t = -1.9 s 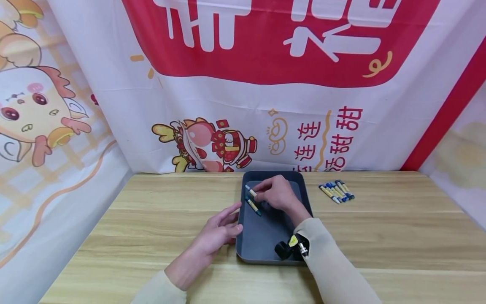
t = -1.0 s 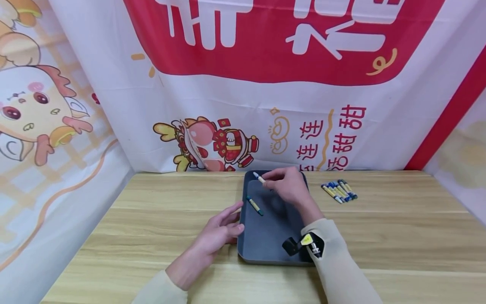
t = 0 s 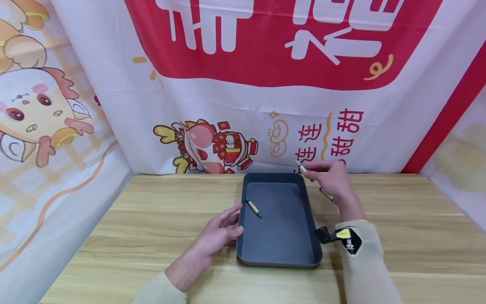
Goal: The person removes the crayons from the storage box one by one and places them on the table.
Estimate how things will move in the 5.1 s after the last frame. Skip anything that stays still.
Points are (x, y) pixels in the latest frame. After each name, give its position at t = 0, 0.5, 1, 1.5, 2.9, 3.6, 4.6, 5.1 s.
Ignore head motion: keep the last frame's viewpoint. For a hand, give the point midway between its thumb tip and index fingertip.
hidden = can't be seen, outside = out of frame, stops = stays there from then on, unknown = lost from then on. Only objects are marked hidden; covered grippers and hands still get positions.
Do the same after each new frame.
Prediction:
white-tipped crayon: (303, 169) (323, 170) (337, 173) (346, 180) (350, 188) stops
right hand: (300, 169) (320, 168) (334, 171) (342, 176) (348, 186) (346, 178) (306, 167) (283, 171)

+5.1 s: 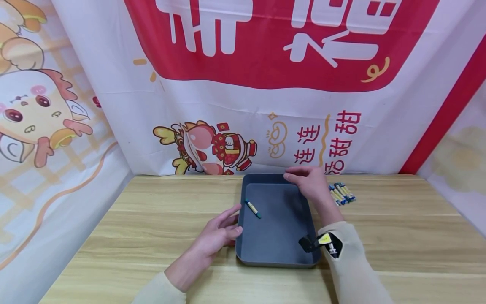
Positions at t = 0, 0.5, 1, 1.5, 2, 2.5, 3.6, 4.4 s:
right hand: (282, 172) (268, 174) (257, 178) (251, 183) (250, 189) (249, 198) (249, 206) (249, 197)

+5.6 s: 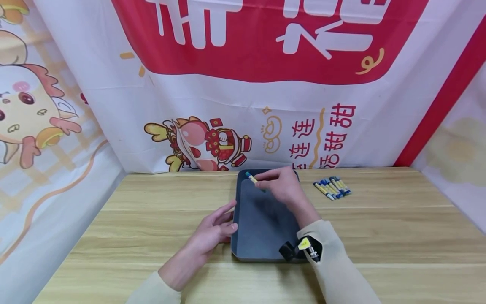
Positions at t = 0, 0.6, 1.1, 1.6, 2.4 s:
dark green crayon: (254, 180) (284, 162) (327, 162) (349, 173) (348, 183)
right hand: (252, 180) (282, 163) (324, 161) (346, 171) (348, 180)

